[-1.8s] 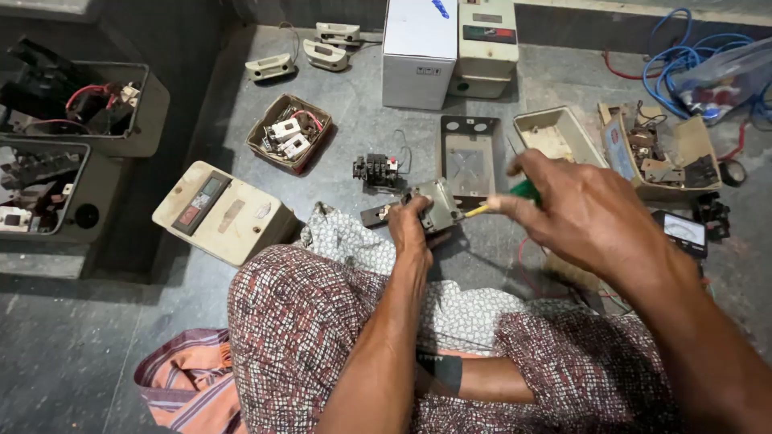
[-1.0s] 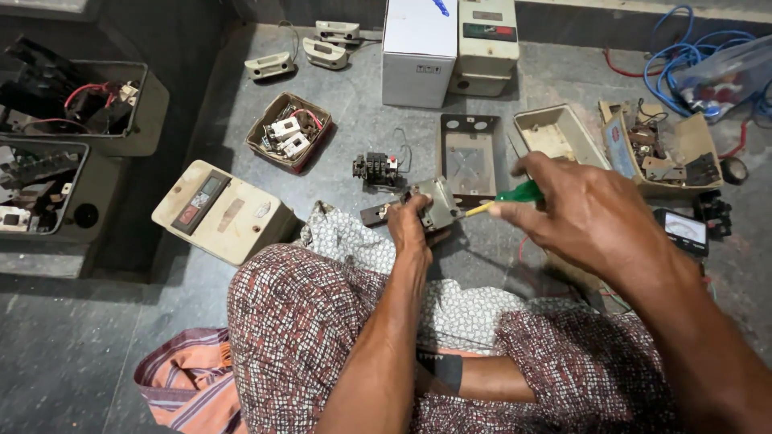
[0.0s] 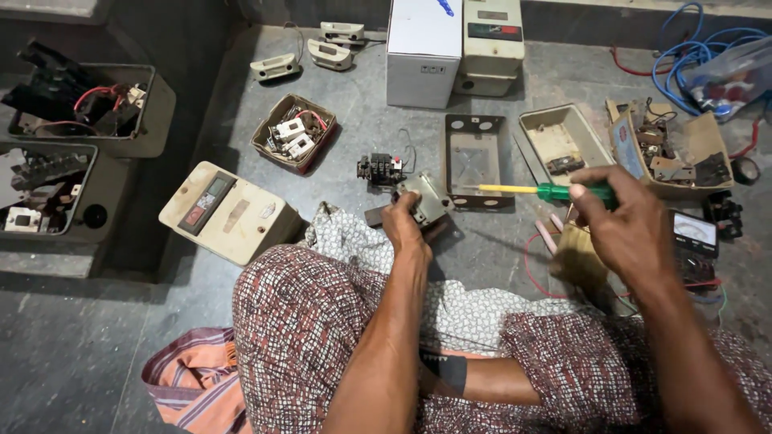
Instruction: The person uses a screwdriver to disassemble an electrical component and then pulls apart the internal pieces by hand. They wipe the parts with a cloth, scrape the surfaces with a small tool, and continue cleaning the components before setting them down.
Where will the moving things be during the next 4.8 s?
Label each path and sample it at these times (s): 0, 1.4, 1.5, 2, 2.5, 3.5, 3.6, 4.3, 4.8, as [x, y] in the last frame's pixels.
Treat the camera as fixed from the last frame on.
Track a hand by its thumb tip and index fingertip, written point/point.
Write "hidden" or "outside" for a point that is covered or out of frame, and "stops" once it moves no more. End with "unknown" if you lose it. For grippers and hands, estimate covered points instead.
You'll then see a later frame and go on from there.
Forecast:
black contactor housing: [420, 210] [435, 202] stops
grey metal base plate: [426, 200] [454, 200] stops
left hand: [413, 194]/[417, 195] [449, 200]/[419, 192] [450, 199]/[421, 189] [455, 203]/[421, 192] stops
right hand: [581, 197]/[580, 184] [470, 212]/[477, 226] [469, 212]/[477, 223] [474, 223]/[479, 219] [488, 216]/[468, 224] [469, 226]/[475, 221] [468, 228]/[471, 221] [471, 228]/[473, 217] [472, 233]/[473, 218]

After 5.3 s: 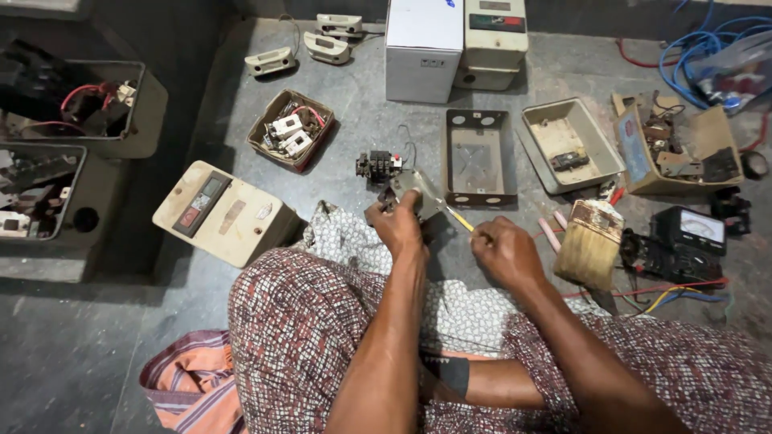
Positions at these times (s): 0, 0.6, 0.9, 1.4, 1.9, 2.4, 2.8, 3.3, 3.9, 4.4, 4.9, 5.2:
green-handled screwdriver: [468, 227] [468, 225] [483, 241] hidden hidden hidden hidden hidden hidden hidden hidden hidden
black contactor housing: [402, 197] [418, 208] [425, 207] [430, 201] stops
grey metal base plate: [420, 193] [432, 198] [445, 202] [452, 198] stops
left hand: [417, 194]/[387, 200] [426, 196]/[409, 197] [442, 203]/[419, 198] [449, 204]/[419, 196] [454, 208]/[421, 197] [454, 207]/[407, 200] [453, 206]/[419, 197] [454, 207]/[410, 199] [452, 208]/[413, 199] [453, 209]/[420, 199] [454, 211]/[410, 199] [452, 210]/[402, 201]
right hand: [478, 240]/[477, 238] [474, 240]/[472, 233] [482, 216]/[481, 209] [454, 232]/[463, 233] [455, 235]/[461, 227] [455, 233]/[461, 227] [454, 236]/[459, 229] [455, 231]/[456, 223] [454, 234]/[458, 230] [456, 232]/[461, 231] [452, 234]/[459, 233] [459, 235]/[455, 232]

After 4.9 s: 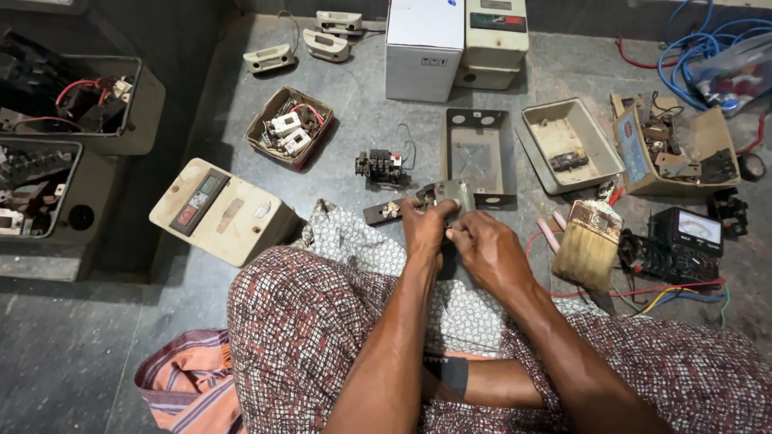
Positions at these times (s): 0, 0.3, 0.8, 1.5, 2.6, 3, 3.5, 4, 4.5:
green-handled screwdriver: hidden hidden [475, 229] [497, 249] [497, 249] [497, 249] [497, 249] [497, 249] hidden
black contactor housing: [432, 200] [431, 199] [421, 202] [442, 204] [446, 198] [453, 193] [455, 192] stops
grey metal base plate: [454, 198] [454, 198] [439, 198] [461, 211] [466, 222] hidden hidden hidden hidden
left hand: [455, 208]/[411, 196] [454, 208]/[403, 198] [440, 196]/[410, 192] [466, 199]/[440, 189] [468, 203]/[432, 181] [472, 204]/[431, 173] [476, 209]/[433, 170] [479, 212]/[436, 169] [479, 215]/[449, 165]
right hand: [454, 231]/[461, 231] [460, 232]/[457, 229] [475, 243]/[477, 243] [482, 180]/[487, 175] [479, 188]/[483, 189] [487, 188]/[486, 200] [489, 192]/[491, 201] [494, 192]/[487, 206] [491, 198]/[486, 205]

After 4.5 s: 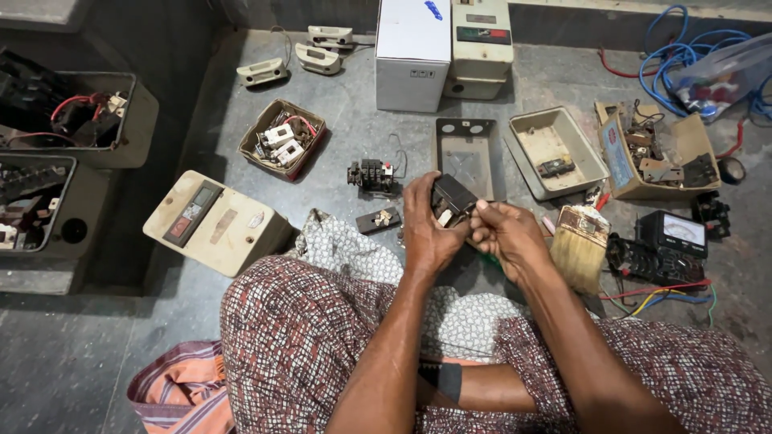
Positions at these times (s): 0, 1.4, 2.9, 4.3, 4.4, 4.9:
green-handled screwdriver: hidden [468, 236] hidden hidden hidden [494, 261]
black contactor housing: [450, 201] [431, 200] [450, 201] stops
left hand: [470, 222]/[439, 172] [449, 207]/[412, 177] [468, 224]/[434, 175] stops
right hand: [481, 204]/[477, 212] [476, 240]/[476, 240] [470, 208]/[467, 219] [466, 213]/[467, 216] stops

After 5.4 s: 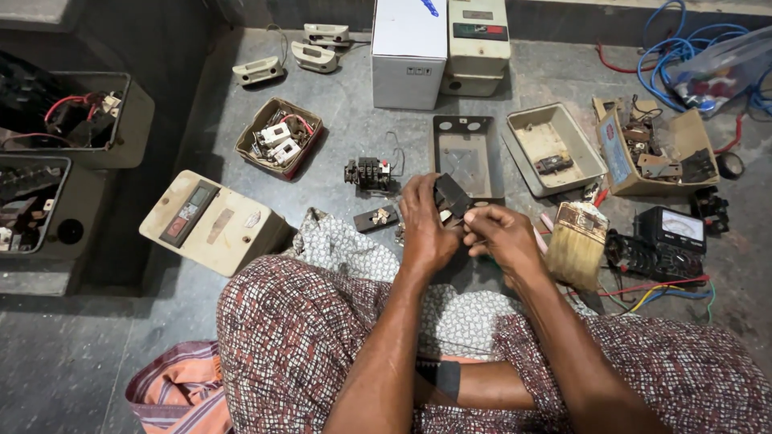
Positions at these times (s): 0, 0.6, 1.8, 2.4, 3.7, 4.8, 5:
green-handled screwdriver: [481, 250] [467, 238] hidden [468, 256] stops
black contactor housing: [449, 200] [417, 204] [429, 206] [431, 217] stops
grey metal base plate: hidden [437, 211] [453, 216] [487, 237] [464, 273] stops
rusty iron magnet core: hidden hidden hidden [434, 218] [448, 208] stops
white contactor coil: hidden hidden hidden [447, 209] [435, 216] stops
left hand: [457, 226]/[434, 173] [430, 208]/[406, 182] [408, 191]/[422, 187] [407, 188]/[411, 189] [413, 189]/[427, 191] [417, 191]/[422, 193] [417, 192]/[421, 193]
right hand: [471, 217]/[468, 216] [458, 255]/[474, 250] [441, 235]/[475, 189] [483, 252]/[503, 227] [448, 219]/[456, 212] [454, 221]/[459, 212] [450, 226]/[453, 210]

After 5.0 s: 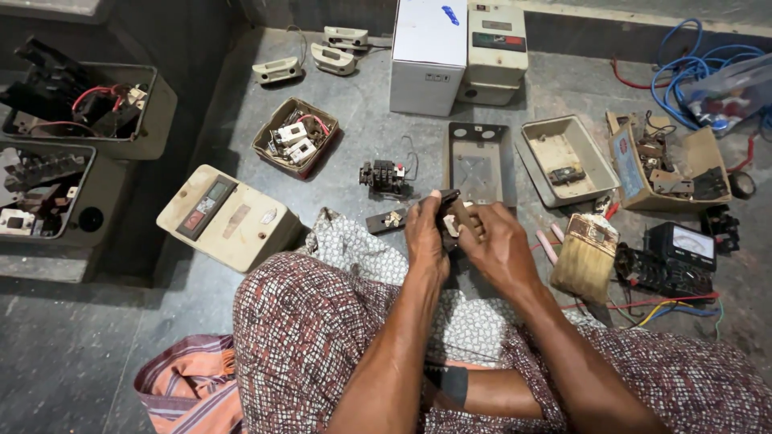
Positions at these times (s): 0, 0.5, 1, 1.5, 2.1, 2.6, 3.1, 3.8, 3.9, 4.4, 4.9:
black contactor housing: [449, 218] [450, 218] [450, 220] [448, 221] [452, 228] stops
rusty iron magnet core: [466, 217] [475, 212] [484, 217] [493, 223] [511, 230] [504, 232] [504, 232] hidden hidden hidden hidden
white contactor coil: [451, 224] [461, 218] [462, 217] [460, 216] [463, 224] [462, 228] [465, 228] [477, 224] [481, 224] [492, 222] [505, 223]
left hand: [434, 194]/[437, 196] [434, 194]/[439, 198] [433, 192]/[436, 196] [425, 194]/[434, 195] [427, 200]/[438, 200] [427, 204]/[440, 207] [429, 206]/[441, 208] [438, 202]/[448, 206] [438, 203]/[449, 208] stops
right hand: [466, 230]/[469, 215] [475, 223]/[480, 209] [496, 216]/[486, 211] [508, 219]/[491, 212] [519, 221]/[510, 222] [507, 234]/[505, 226] [479, 240]/[493, 208] [471, 235]/[489, 208] [476, 230]/[487, 205] [487, 223]/[491, 204] [515, 223]/[505, 213]

